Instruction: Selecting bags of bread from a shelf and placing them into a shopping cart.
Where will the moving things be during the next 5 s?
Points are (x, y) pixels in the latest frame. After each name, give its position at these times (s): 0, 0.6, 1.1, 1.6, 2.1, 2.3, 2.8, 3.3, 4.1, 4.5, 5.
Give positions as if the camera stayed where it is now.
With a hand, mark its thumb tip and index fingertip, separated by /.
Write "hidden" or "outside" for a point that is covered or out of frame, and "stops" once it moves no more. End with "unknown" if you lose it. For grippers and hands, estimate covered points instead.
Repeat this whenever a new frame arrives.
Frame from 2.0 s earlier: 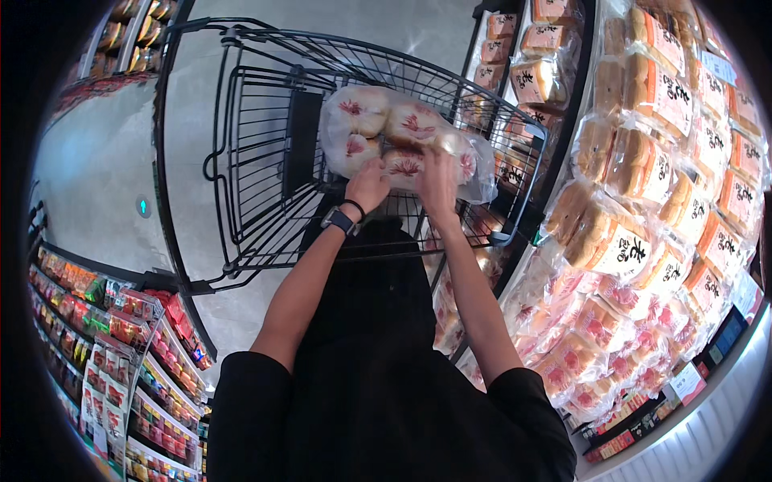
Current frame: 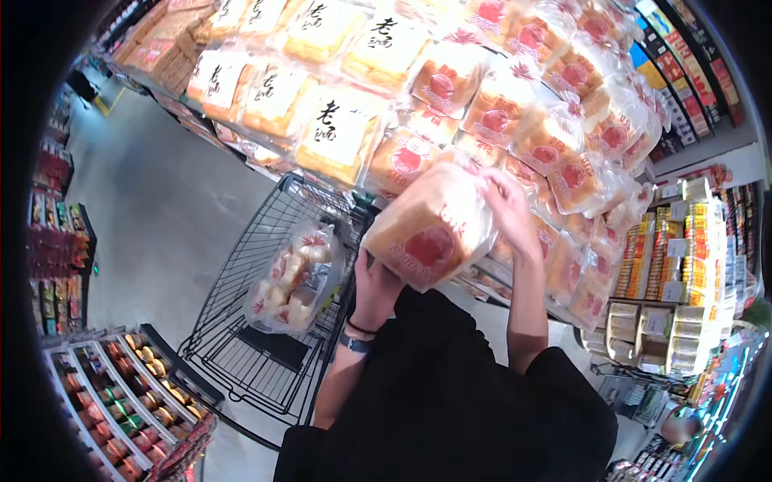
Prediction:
bag of bread with red label: (432, 227) (430, 118) (442, 118) stops
bag of bread with red label: (296, 313) (296, 313) (296, 313) (296, 313) (296, 313) (299, 306) (299, 321) (301, 309) (367, 267) (475, 211) (499, 154)
left hand: (359, 248)/(397, 235) (385, 139)/(413, 121) (389, 137)/(400, 134) (354, 237)/(346, 223) (294, 312)/(292, 304) (291, 311)/(289, 310) (288, 328)/(289, 326) (291, 331)/(297, 328) (315, 283)/(334, 269) (404, 227)/(434, 220) (455, 175)/(474, 171)
right hand: (476, 190)/(467, 185) (453, 75)/(450, 68) (489, 105)/(487, 90) (610, 322)/(624, 333) (297, 303)/(296, 307) (304, 289)/(298, 287) (296, 317)/(292, 314) (292, 304)/(284, 301) (410, 230)/(401, 236) (521, 188)/(512, 189) (521, 121)/(522, 112)

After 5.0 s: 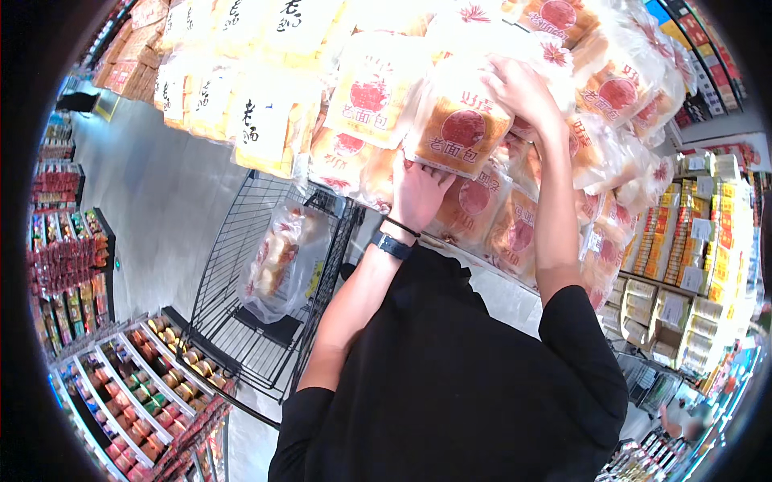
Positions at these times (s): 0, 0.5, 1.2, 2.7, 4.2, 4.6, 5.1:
bag of bread with red label: (289, 225) (289, 225) (289, 225) (304, 222) (491, 276) (535, 185) (529, 165)
left hand: (406, 150)/(437, 141) (408, 159)/(430, 154) (412, 169)/(431, 164) (265, 344)/(267, 328) (416, 253)/(461, 255) (475, 193)/(507, 186) (467, 175)/(499, 168)
right hand: (486, 76)/(490, 64) (494, 85)/(498, 62) (523, 143)/(540, 134) (309, 219)/(309, 204) (559, 274)/(561, 244) (570, 146)/(561, 126) (566, 124)/(558, 104)

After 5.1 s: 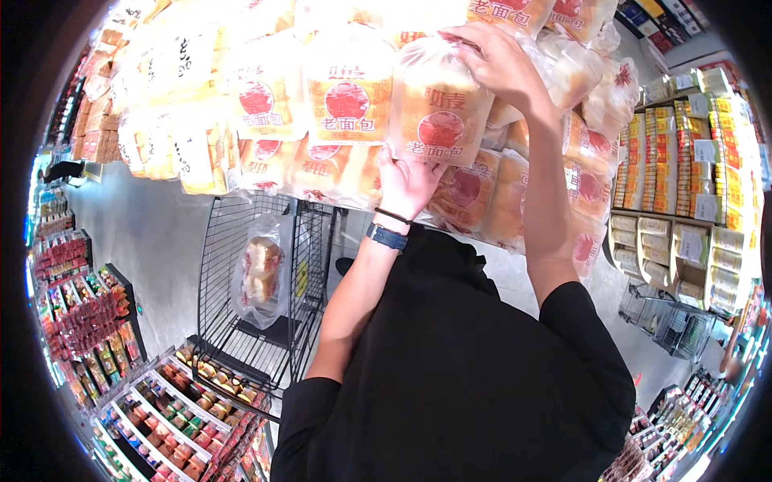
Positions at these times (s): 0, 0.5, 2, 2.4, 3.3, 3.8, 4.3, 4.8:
bag of bread with red label: (263, 255) (263, 255) (260, 254) (255, 288) (422, 249) (544, 182) (526, 139) (526, 151)
left hand: (387, 140)/(424, 123) (374, 161)/(414, 152) (270, 352)/(268, 336) (269, 334)/(269, 320) (373, 276)/(391, 252) (470, 206)/(504, 186) (474, 164)/(499, 153) (468, 191)/(483, 179)
right hand: (465, 49)/(450, 31) (493, 128)/(509, 104) (268, 252)/(261, 248) (255, 269)/(257, 262) (480, 187)/(466, 182) (580, 111)/(568, 101) (542, 74)/(538, 64) (570, 141)/(584, 119)

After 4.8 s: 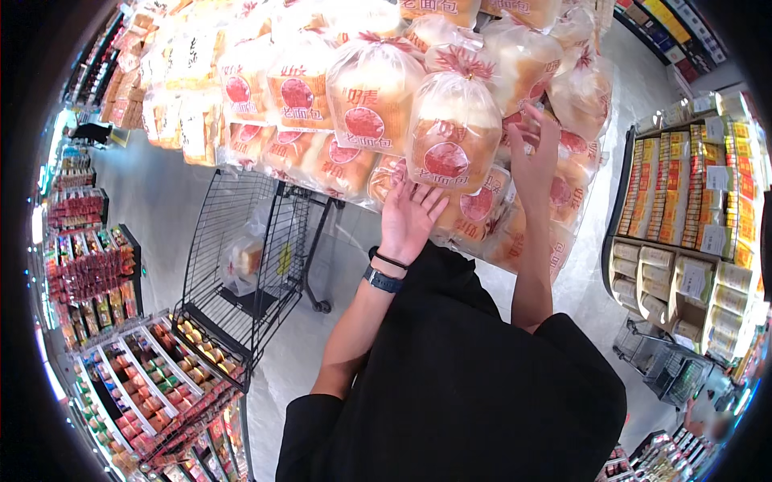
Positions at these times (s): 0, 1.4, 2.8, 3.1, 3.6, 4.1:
bag of bread with red label: (244, 257) (244, 257) (242, 268) (233, 277) (340, 260) (533, 185)
left hand: (400, 178)/(424, 169) (257, 242)/(266, 226) (239, 288)/(243, 284) (238, 308)/(241, 295) (292, 282)/(322, 261) (479, 212)/(518, 214)
right hand: (508, 127)/(529, 104) (251, 214)/(250, 211) (231, 262)/(231, 258) (222, 264)/(223, 260) (345, 259)/(348, 248) (570, 138)/(567, 136)

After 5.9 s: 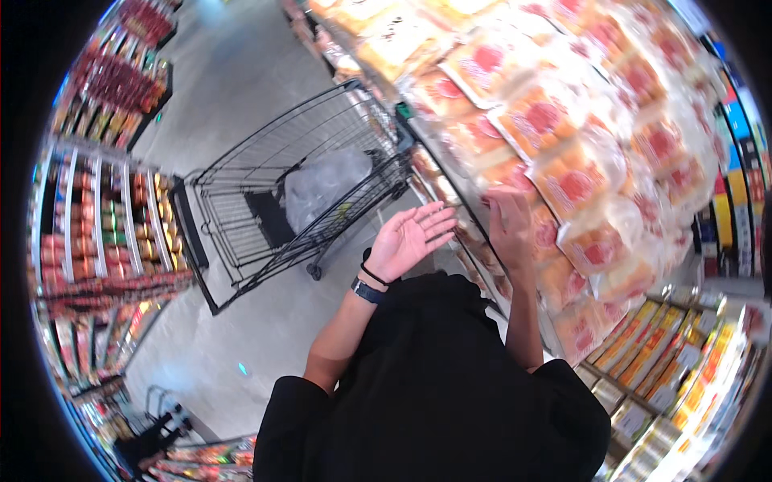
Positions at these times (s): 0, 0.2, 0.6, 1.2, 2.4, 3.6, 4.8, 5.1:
left hand: (417, 212)/(445, 207) (347, 204)/(373, 192) (297, 201)/(311, 189) (294, 202)/(308, 198) (310, 186)/(306, 172) (313, 211)/(312, 196) (312, 206)/(305, 201) (284, 200)/(286, 188)
right hand: (497, 202)/(494, 196) (410, 194)/(404, 188) (350, 204)/(345, 197) (335, 185)/(334, 181) (355, 184)/(355, 175) (343, 194)/(336, 170) (352, 158)/(354, 160) (345, 129)/(343, 126)

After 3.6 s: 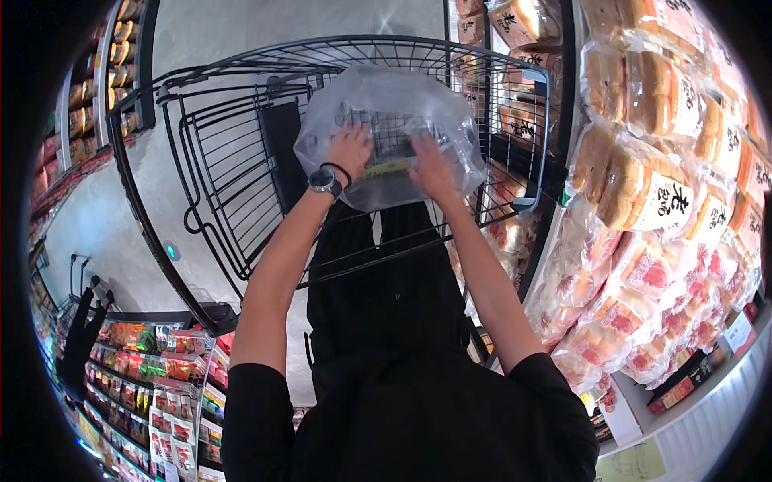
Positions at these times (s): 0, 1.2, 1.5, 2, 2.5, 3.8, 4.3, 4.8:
large clear plastic bag: (388, 136) (381, 139) (381, 131) (384, 125) (389, 122) (391, 144) (393, 144) (444, 187)
left hand: (356, 166)/(364, 144) (355, 156)/(346, 139) (323, 136)/(332, 116) (272, 141)/(263, 124) (352, 131)/(360, 118) (339, 171)/(335, 159) (385, 179)/(398, 165) (419, 208)/(431, 197)
right hand: (409, 170)/(417, 134) (447, 133)/(442, 129) (475, 106)/(469, 92) (438, 120)/(429, 114) (426, 111)/(425, 96) (398, 152)/(403, 136) (403, 185)/(401, 171) (506, 247)/(503, 232)

